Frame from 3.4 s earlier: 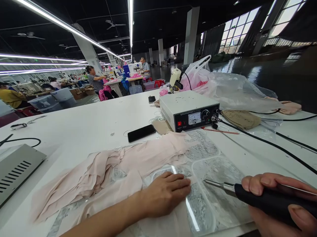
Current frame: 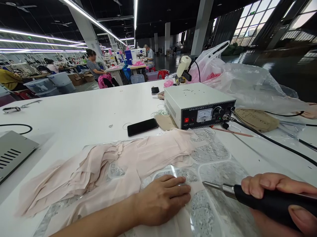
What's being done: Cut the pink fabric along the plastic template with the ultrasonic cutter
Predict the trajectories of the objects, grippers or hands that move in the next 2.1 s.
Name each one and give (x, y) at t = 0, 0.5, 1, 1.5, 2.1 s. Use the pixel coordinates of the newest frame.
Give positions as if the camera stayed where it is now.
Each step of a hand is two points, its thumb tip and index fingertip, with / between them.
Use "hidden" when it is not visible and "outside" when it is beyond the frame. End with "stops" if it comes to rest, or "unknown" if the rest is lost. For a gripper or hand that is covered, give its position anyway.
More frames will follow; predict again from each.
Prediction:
black-handled ultrasonic cutter: (262, 199) (257, 199) (246, 198) (251, 201) (252, 205)
right hand: (293, 203)/(284, 196) (296, 206)/(284, 197) (270, 197)/(263, 189) (282, 203)/(271, 193) (285, 210)/(274, 200)

